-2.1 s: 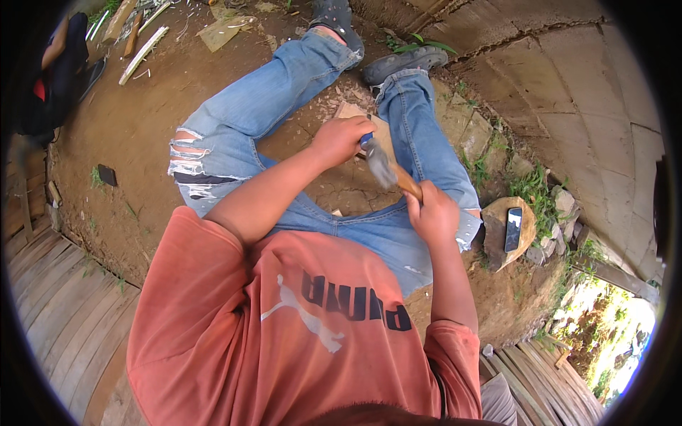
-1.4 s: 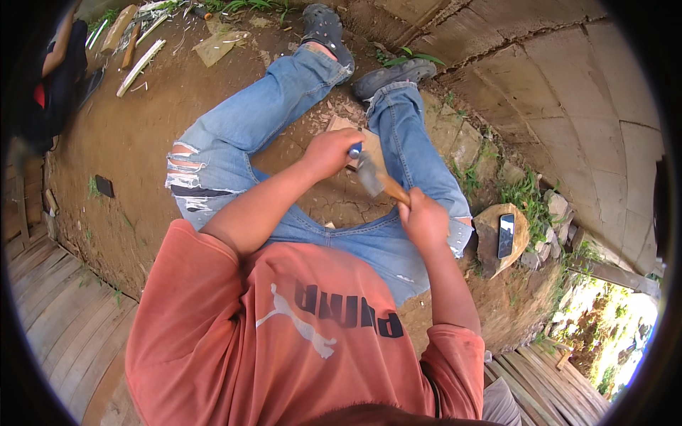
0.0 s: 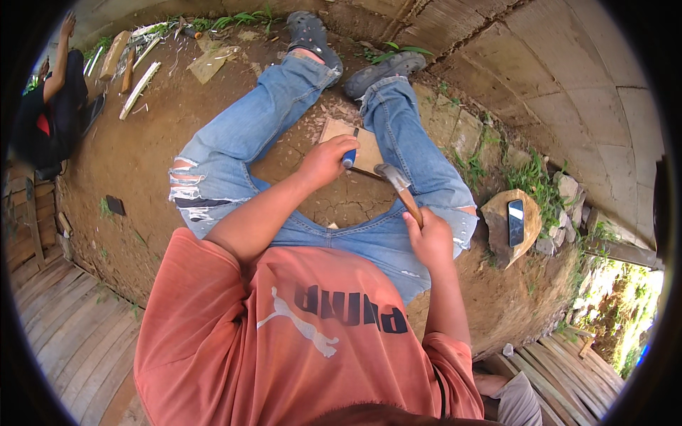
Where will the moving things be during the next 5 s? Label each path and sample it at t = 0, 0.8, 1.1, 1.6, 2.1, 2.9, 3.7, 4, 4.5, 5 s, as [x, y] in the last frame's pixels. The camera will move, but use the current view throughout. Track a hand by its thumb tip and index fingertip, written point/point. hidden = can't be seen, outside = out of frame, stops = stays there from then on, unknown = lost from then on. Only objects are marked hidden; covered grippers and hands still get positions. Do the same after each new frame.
claw hammer with wooden handle: [408, 199] [401, 191] [368, 176] [368, 163] [378, 156] [435, 176] [424, 183] [413, 232] [415, 231] [428, 236]
chisel with blue handle: [351, 149] [327, 131] [320, 136] [311, 155] [317, 165] [340, 145] [348, 167] [359, 172] [363, 175] [369, 178]
left hand: [352, 158]/[357, 147] [340, 134]/[341, 130] [330, 140]/[332, 137] [312, 170]/[314, 164] [321, 173]/[321, 169] [341, 157]/[348, 149] [350, 172]/[357, 165] [363, 178]/[370, 173] [369, 182]/[373, 175] [397, 188]/[384, 186]
right hand: [405, 215]/[418, 224] [395, 208]/[400, 215] [358, 175]/[359, 177] [357, 167]/[357, 164] [368, 157]/[367, 155] [423, 176]/[418, 177] [416, 187]/[409, 192] [411, 247]/[412, 245] [411, 245]/[409, 250] [424, 244]/[418, 250]

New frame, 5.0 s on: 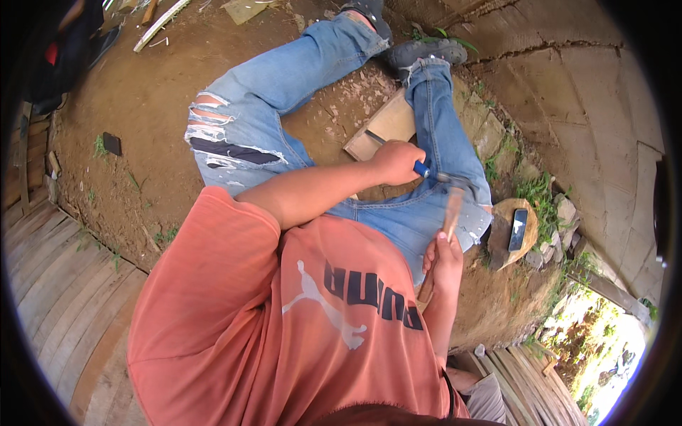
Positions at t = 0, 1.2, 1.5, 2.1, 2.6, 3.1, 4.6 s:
claw hammer with wooden handle: [449, 225] [459, 200] [473, 207] [463, 200] [444, 195] [447, 196] [459, 200]
chisel with blue handle: [399, 155] [401, 142] [403, 125] [400, 145] [401, 141] [400, 136] [398, 133]
left hand: [424, 171]/[412, 166] [426, 152]/[421, 147] [431, 129]/[422, 124] [425, 158]/[418, 155] [423, 154]/[420, 149] [423, 148]/[420, 144] [423, 143]/[418, 139]
right hand: [444, 231]/[437, 236] [448, 204]/[442, 210] [467, 206]/[457, 211] [462, 202]/[452, 208] [447, 203]/[439, 210] [443, 205]/[437, 211] [456, 202]/[446, 204]

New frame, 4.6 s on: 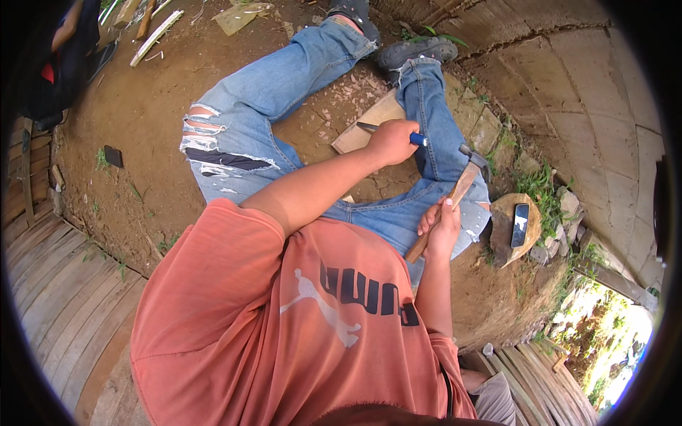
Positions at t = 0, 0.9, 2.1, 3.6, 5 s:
claw hammer with wooden handle: [455, 197] [453, 191] [450, 186] [387, 121] [449, 163]
chisel with blue handle: [391, 133] [390, 142] [388, 133] [336, 139] [468, 244]
short rectangular wooden board: [371, 120] [371, 120] [371, 120] [372, 111] [380, 110]
left hand: [416, 141]/[411, 137] [414, 152]/[411, 147] [413, 139]/[409, 136] [349, 146]/[349, 131] [432, 330]/[440, 322]
right hand: [451, 199]/[442, 201] [447, 194]/[437, 198] [432, 195]/[429, 199] [378, 118]/[378, 119] [443, 164]/[436, 168]

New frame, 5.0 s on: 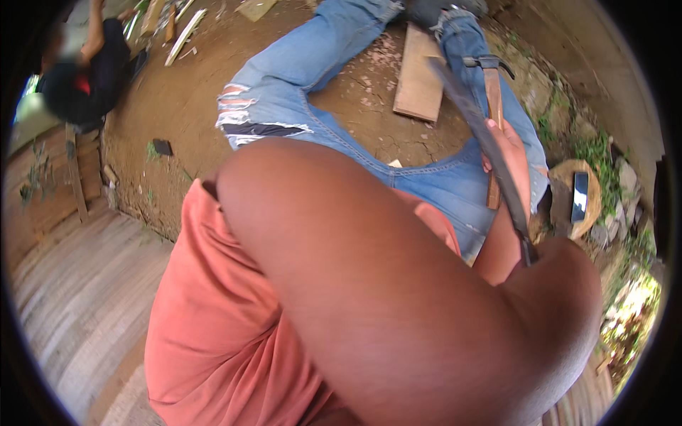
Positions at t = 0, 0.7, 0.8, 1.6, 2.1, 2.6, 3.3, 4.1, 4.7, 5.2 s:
claw hammer with wooden handle: [496, 119] [505, 140] [509, 128] [512, 134] [500, 134] [500, 133] [500, 132] [541, 155] [514, 173] [514, 178]
chisel with blue handle: [514, 202] [547, 231] [564, 208] [430, 118] [436, 118] [435, 112] stops
left hand: [467, 309]/[478, 301] [461, 327]/[473, 325] [477, 321]/[489, 322] [464, 141]/[448, 133] [465, 137]/[455, 131] [471, 126]/[456, 123] [470, 123]/[455, 120] [469, 121]/[455, 120] [469, 118]/[456, 118] [469, 114]/[458, 111]
right hand: [488, 120]/[483, 126] [503, 125]/[494, 130] [505, 125]/[495, 126] [502, 136]/[507, 131] [492, 134]/[497, 134] unknown

